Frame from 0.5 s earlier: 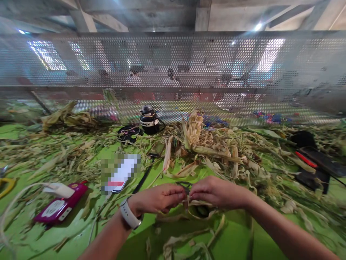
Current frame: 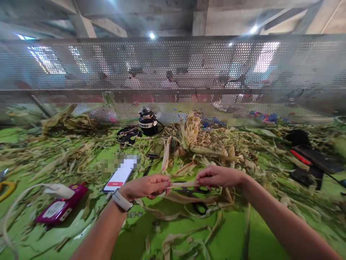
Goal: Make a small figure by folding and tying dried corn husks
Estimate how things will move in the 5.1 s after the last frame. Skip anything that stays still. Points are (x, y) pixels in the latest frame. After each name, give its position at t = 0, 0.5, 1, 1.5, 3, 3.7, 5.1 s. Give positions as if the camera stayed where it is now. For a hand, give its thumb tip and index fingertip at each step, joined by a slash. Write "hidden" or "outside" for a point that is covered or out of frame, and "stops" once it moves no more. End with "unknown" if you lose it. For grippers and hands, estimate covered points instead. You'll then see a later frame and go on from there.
folded pale corn husk strips: (183, 185) (184, 187) (180, 185) (176, 183) (166, 154) (163, 151) (161, 150)
left hand: (173, 184)/(166, 194) (171, 186)/(164, 195) (169, 183)/(163, 192) (167, 180)/(163, 191) (170, 168)/(169, 166) (167, 164)/(167, 163) (166, 164)/(167, 164)
right hand: (197, 184)/(196, 190) (197, 178)/(187, 181) (197, 185)/(188, 187) unknown

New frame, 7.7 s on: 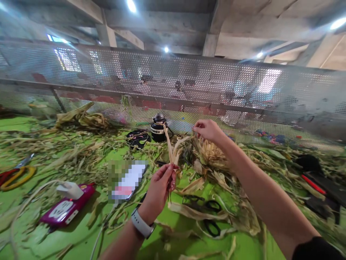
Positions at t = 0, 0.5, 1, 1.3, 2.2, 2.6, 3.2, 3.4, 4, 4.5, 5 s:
folded pale corn husk strips: (173, 156) (170, 155) (169, 155) (169, 155) (169, 154) (168, 153) (195, 145) (198, 144) (191, 150) (179, 129) (213, 154)
thin dark thread: (192, 134) (244, 68) (222, 106) (214, 122) (187, 156) (188, 144) (195, 154) (201, 150) (212, 151) (213, 145) (213, 164)
narrow green husk scrap: hidden (228, 89) (279, 111) hidden hidden hidden hidden hidden hidden hidden hidden
left hand: (177, 166)/(178, 169) (175, 166)/(176, 166) (175, 166)/(176, 166) (175, 167)/(176, 167) (173, 164)/(175, 165) (173, 164)/(174, 165) (198, 160)/(195, 161) (199, 158)/(195, 161) (191, 160)/(187, 164) (184, 141)/(183, 142) (215, 169)/(212, 170)
right hand: (193, 129)/(193, 132) (243, 66)/(247, 69) (298, 22)/(285, 33) (215, 118)/(216, 122) (186, 161)/(186, 157) (187, 145)/(189, 150) (195, 156)/(195, 158) (202, 148)/(204, 151) (239, 140)/(242, 142) (239, 146)/(243, 152) (215, 159)/(217, 164)

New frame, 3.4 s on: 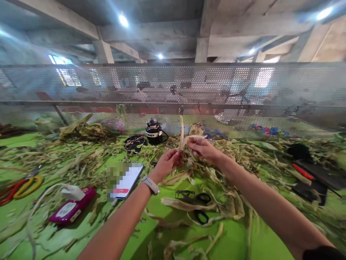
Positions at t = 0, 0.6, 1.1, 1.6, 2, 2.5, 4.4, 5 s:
folded pale corn husk strips: (182, 142) (178, 147) (165, 130) (194, 148) (193, 149) (187, 145) (142, 131) (180, 143)
thin dark thread: (185, 147) (198, 147) (196, 141) (195, 157) (193, 159) (193, 155) (199, 138) (186, 157)
left hand: (183, 153)/(182, 157) (178, 157)/(176, 161) (170, 140)/(169, 141) (196, 161)/(195, 163) (194, 162)/(195, 165) (189, 156)/(190, 157) (144, 141)/(145, 136) (179, 152)/(181, 150)
right hand: (187, 145)/(188, 147) (222, 135)/(225, 136) (218, 139)/(223, 144) (196, 153)/(199, 157) (194, 159)/(196, 161) (196, 156)/(201, 159) (254, 138)/(262, 140) (187, 165)/(184, 163)

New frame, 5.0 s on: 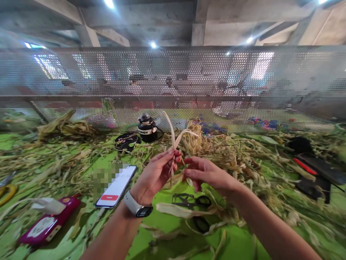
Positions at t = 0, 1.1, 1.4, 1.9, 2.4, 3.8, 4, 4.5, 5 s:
folded pale corn husk strips: (175, 143) (186, 154) (190, 158) (187, 163) (191, 167) (204, 139) (177, 146) (188, 162) (197, 194)
thin dark thread: (182, 160) (188, 167) (190, 166) (189, 168) (193, 172) (186, 164) (173, 169) (190, 160) (194, 180)
left hand: (174, 154)/(177, 152) (184, 165)/(185, 165) (188, 168)/(189, 168) (185, 174)/(185, 176) (188, 178)/(186, 184) (195, 152)/(191, 160) (173, 151)/(166, 157) (177, 162)/(175, 170) (182, 189)/(182, 197)
right hand: (184, 171)/(180, 167) (194, 169)/(190, 172) (195, 167)/(189, 170) (194, 166)/(193, 170) (201, 167)/(202, 171) (179, 177)/(183, 182) (178, 186)/(180, 190) (206, 163)/(205, 168) (212, 173)/(207, 177)

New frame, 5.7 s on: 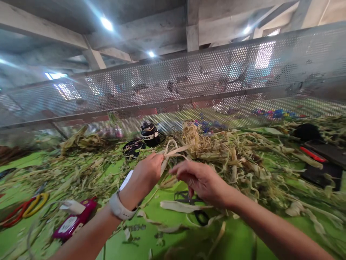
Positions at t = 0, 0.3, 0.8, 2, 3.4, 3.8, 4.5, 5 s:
folded pale corn husk strips: (170, 153) (175, 158) (167, 144) (173, 162) (182, 182) (186, 179) (181, 201) (188, 212)
thin dark thread: (167, 170) (167, 181) (175, 161) (173, 170) (185, 172) (187, 178) (183, 174) (179, 182)
left hand: (161, 160)/(163, 165) (162, 169)/(166, 172) (160, 161)/(163, 160) (172, 168)/(175, 167) (186, 191)/(185, 191) (189, 201)/(194, 200) (185, 184)/(184, 186) (188, 192)/(189, 195)
right hand: (178, 180)/(175, 186) (174, 190)/(170, 194) (185, 167)/(186, 171) (176, 176)/(178, 182) (183, 158)/(190, 162) (182, 161)/(191, 165) (182, 160)/(188, 163) (171, 170)/(175, 172)

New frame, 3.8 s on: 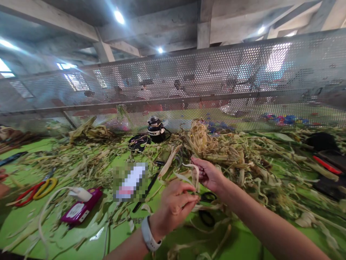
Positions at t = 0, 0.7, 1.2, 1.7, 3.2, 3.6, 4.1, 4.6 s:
folded pale corn husk strips: (193, 178) (187, 199) (194, 211) (201, 213) (182, 201) (185, 202) (187, 205) (188, 205)
thin dark thread: (195, 177) (191, 173) (186, 181) (196, 198) (190, 189) (191, 188) stops
left hand: (195, 200)/(201, 200) (192, 183)/(191, 185) (195, 191)/(196, 195) (194, 202)/(195, 195) (187, 191)/(191, 187) (187, 193)/(192, 191) (188, 195)/(193, 193) (188, 194)/(193, 194)
right hand: (190, 159)/(198, 165) (191, 159)/(196, 162) (178, 168)/(182, 170) (203, 200)/(188, 183) (195, 194)/(191, 181) (195, 188)/(190, 191) (196, 189)/(189, 187) (199, 189)/(191, 184)

